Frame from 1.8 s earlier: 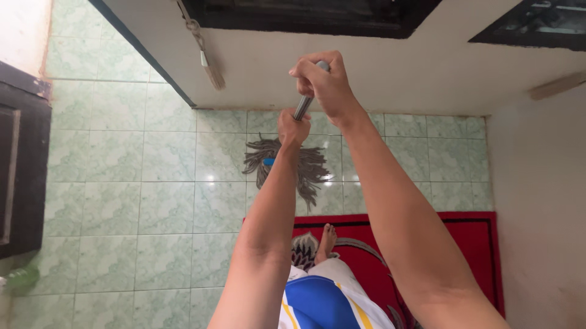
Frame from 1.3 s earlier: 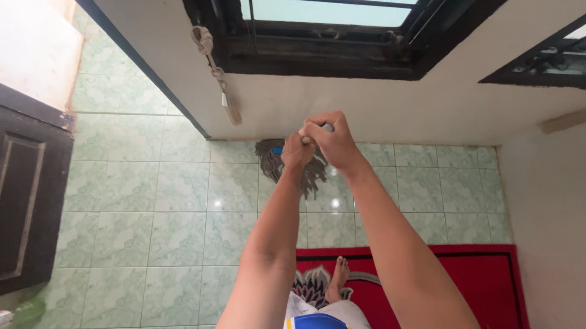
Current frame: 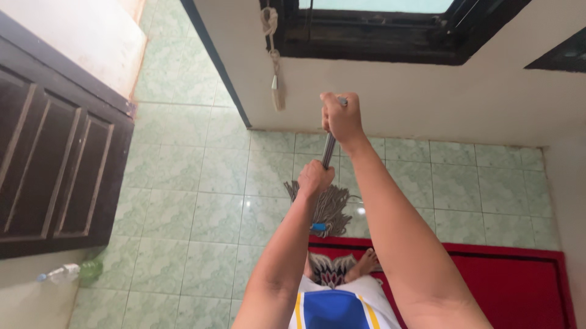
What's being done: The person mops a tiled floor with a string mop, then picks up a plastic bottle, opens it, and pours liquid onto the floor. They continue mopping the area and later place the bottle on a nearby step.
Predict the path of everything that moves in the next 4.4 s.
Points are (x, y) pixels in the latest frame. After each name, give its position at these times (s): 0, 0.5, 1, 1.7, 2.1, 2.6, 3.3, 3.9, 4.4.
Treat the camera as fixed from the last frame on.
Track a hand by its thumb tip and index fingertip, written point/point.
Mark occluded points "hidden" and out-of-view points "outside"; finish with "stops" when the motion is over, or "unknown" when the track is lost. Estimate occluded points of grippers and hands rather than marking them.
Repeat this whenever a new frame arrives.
string mop with grey handle: (323, 212) (320, 215) (324, 164) (322, 146) (294, 187) (281, 219) (265, 176) (247, 126) (182, 124)
left hand: (330, 168)/(324, 175) (335, 158)/(331, 164) (334, 124)/(327, 125) (338, 116)/(330, 118) (328, 136)/(317, 148) (312, 160)/(308, 169) (302, 129)/(301, 115) (284, 110)/(281, 110) (240, 108)/(238, 110)
right hand: (324, 93)/(338, 114) (319, 106)/(334, 125) (322, 91)/(332, 106) (331, 78)/(337, 99) (308, 80)/(317, 103) (292, 100)/(302, 121) (282, 80)/(291, 97) (260, 80)/(269, 93) (192, 61)/(196, 79)

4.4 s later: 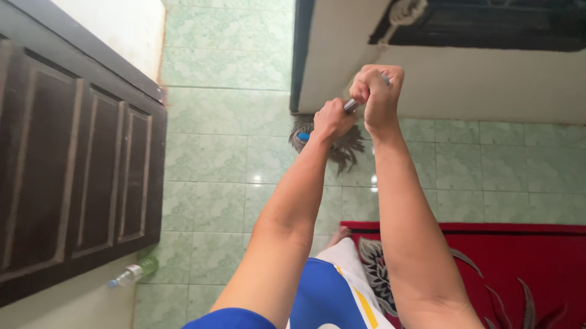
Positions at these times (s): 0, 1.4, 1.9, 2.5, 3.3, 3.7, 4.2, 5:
string mop with grey handle: (307, 136) (192, 53) (185, 45) (185, 29) (94, 65) (85, 74) (91, 85) (123, 111)
left hand: (354, 111)/(347, 111) (246, 25)/(249, 32) (250, 36)/(245, 39) (248, 27)/(253, 30) (154, 49)/(151, 49) (151, 61)/(146, 61) (159, 63)/(154, 66) (200, 77)/(198, 69)
right hand: (366, 75)/(371, 96) outside outside outside outside/(99, 14) (86, 34)/(103, 43) outside/(111, 30) (147, 16)/(158, 35)

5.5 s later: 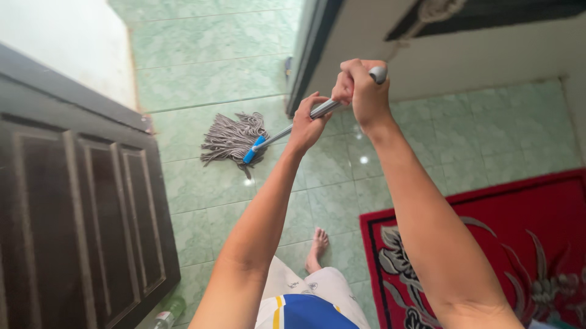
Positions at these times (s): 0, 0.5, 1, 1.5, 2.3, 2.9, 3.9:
string mop with grey handle: (256, 147) (353, 141) (419, 148) (395, 166) (285, 190) (191, 212) (131, 269)
left hand: (329, 113)/(327, 100) (421, 123)/(415, 100) (480, 141)/(474, 113) (457, 154)/(450, 152) (338, 152)/(334, 150) (237, 161)/(234, 168) (177, 193)/(175, 200)
right hand: (347, 65)/(357, 90) (492, 82)/(490, 109) (577, 98)/(560, 132) (557, 115)/(542, 148) (363, 127)/(369, 153) (209, 154)/(224, 177) (111, 208)/(138, 221)

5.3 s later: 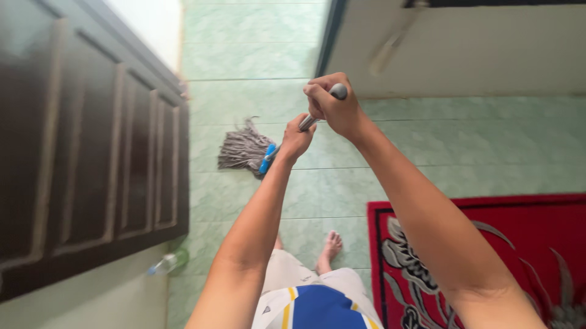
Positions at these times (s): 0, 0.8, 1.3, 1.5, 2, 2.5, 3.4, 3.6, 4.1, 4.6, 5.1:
string mop with grey handle: (268, 157) (404, 146) (453, 163) (442, 170) (366, 175) (278, 186) (148, 228) (142, 237) (143, 259) (193, 252) (296, 238)
left hand: (315, 125)/(314, 120) (451, 128)/(458, 116) (511, 158)/(503, 157) (508, 167)/(501, 166) (427, 148)/(421, 148) (331, 144)/(326, 148) (198, 172)/(197, 178) (191, 181)/(189, 187) (186, 198)/(185, 202) (245, 198)/(245, 198) (348, 191)/(347, 180)
right hand: (309, 89)/(325, 108) (530, 79)/(534, 106) outside outside (490, 103)/(492, 128) (329, 107)/(339, 129) (140, 164)/(167, 176) (132, 180)/(157, 187) (127, 208)/(149, 208) (199, 213)/(223, 216) (362, 196)/(377, 214)

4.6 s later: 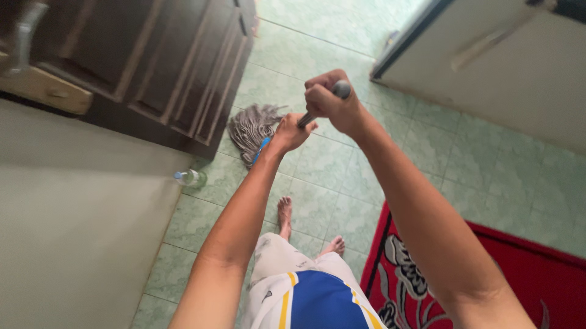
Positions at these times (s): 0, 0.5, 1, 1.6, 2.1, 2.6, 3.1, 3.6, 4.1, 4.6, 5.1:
string mop with grey handle: (264, 144) (361, 168) (468, 195) (523, 209) (431, 202) (331, 181) (229, 162) (216, 173) (276, 203) (390, 247) (454, 224)
left hand: (315, 122)/(312, 125) (412, 152)/(413, 143) (526, 199)/(533, 186) (562, 229)/(558, 224) (489, 200)/(487, 193) (392, 157)/(388, 150) (289, 141)/(284, 134) (273, 147)/(268, 143) (351, 179)/(343, 164) (475, 243)/(469, 223) (484, 217)/(501, 209)
right hand: (310, 93)/(330, 105) (468, 130)/(475, 152) outside outside outside (456, 138)/(460, 160) (305, 134)/(314, 147) (277, 147)/(290, 157) (381, 176)/(389, 195) (568, 248)/(569, 272) outside

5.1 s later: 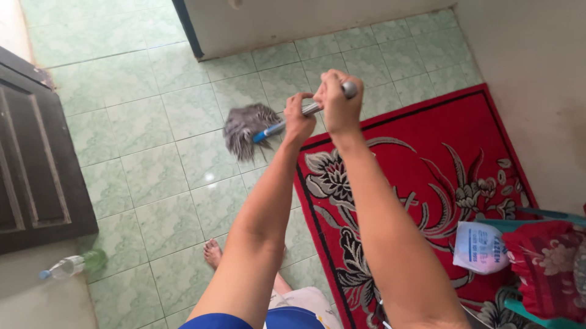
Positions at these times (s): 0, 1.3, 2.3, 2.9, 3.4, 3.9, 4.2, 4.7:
string mop with grey handle: (265, 133) (162, 245) outside outside outside outside outside outside
left hand: (308, 111)/(310, 95) (205, 172)/(202, 169) (95, 262)/(89, 257) (78, 302)/(83, 302) outside outside outside outside
right hand: (326, 73)/(331, 96) (147, 161)/(165, 180) outside outside outside outside outside outside

